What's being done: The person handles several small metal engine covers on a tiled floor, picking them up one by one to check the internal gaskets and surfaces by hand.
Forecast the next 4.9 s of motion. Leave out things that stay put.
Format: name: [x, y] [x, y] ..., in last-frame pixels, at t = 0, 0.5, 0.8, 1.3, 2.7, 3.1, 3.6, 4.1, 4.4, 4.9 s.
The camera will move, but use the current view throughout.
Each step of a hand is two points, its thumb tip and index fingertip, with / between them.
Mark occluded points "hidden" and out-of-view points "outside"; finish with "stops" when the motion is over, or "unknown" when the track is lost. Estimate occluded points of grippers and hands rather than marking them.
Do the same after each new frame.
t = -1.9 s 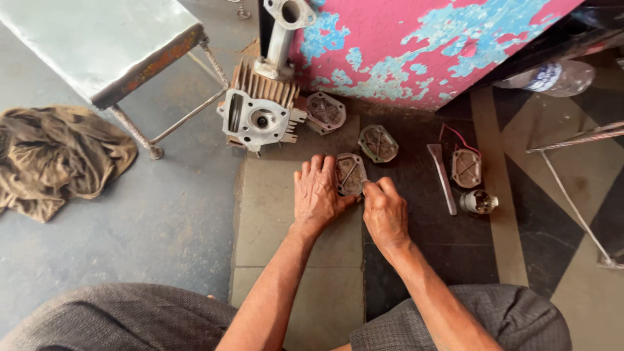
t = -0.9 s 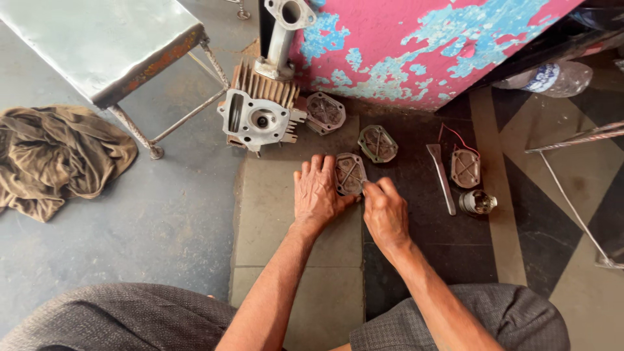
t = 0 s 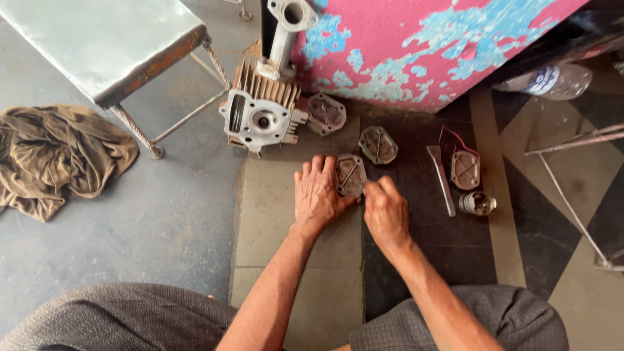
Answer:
small flat metal scraper blade: [366, 183] [366, 182] [366, 181] hidden hidden [396, 189] [379, 169] [375, 173] [373, 174] [376, 182]
right hand: [370, 191]/[366, 185] [367, 191]/[366, 183] [366, 190]/[366, 181] [368, 190]/[366, 182] [390, 199]/[386, 190] [395, 190]/[388, 191] [377, 172]/[379, 171] [373, 176]/[375, 175] [370, 179]/[374, 178] [371, 185]/[374, 186]

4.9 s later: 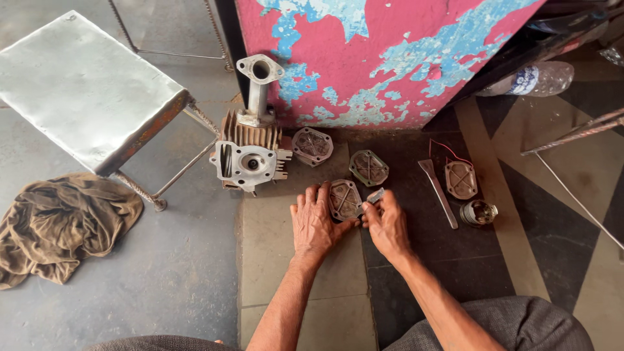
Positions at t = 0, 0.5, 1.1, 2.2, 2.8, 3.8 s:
small flat metal scraper blade: [371, 201] [375, 200] [374, 201] [369, 188] [370, 186] [375, 194]
right hand: [365, 204]/[370, 204] [369, 203]/[376, 205] [367, 205]/[374, 205] [367, 191]/[371, 191] [367, 189]/[370, 188] [371, 199]/[375, 200]

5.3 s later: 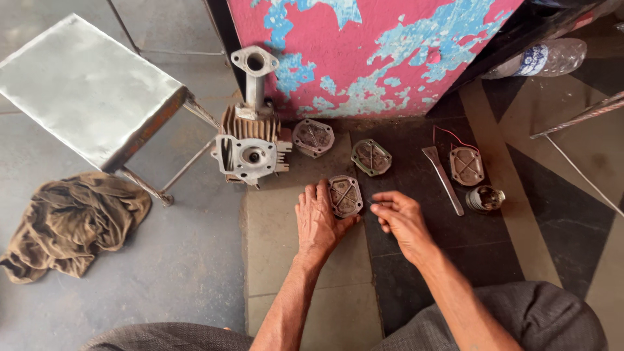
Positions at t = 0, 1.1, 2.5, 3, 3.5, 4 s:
left hand: [357, 220]/[323, 178] [352, 221]/[326, 185] [350, 221]/[324, 184] [344, 230]/[321, 177] [353, 218]/[327, 184] [351, 218]/[326, 183]
right hand: [374, 209]/[373, 200] [360, 192]/[359, 185] [366, 190]/[360, 187] [372, 199]/[373, 192] [365, 203]/[365, 194] [362, 196]/[360, 189]

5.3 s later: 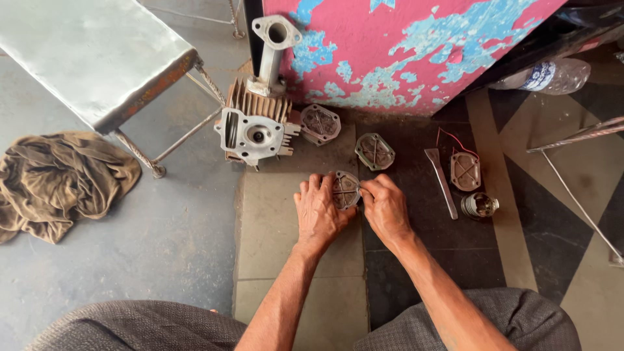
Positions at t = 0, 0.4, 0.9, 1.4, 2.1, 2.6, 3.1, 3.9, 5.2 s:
right hand: [363, 192]/[361, 186] [365, 191]/[364, 184] [368, 199]/[368, 193] [361, 201]/[361, 196] [363, 201]/[362, 197] [363, 201]/[364, 197] [362, 199]/[364, 199] [366, 197]/[369, 191] [367, 196]/[367, 191]

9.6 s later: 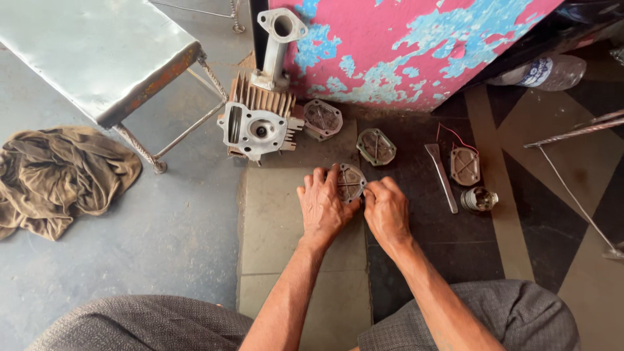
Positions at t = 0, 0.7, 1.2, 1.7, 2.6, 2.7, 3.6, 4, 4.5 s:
right hand: [368, 189]/[367, 187] [368, 188]/[369, 187] [369, 189]/[369, 189] [367, 190]/[367, 188] [370, 193]/[367, 190] [368, 191]/[367, 187] [380, 185]/[382, 180] [367, 181]/[367, 174] [367, 180]/[365, 175]

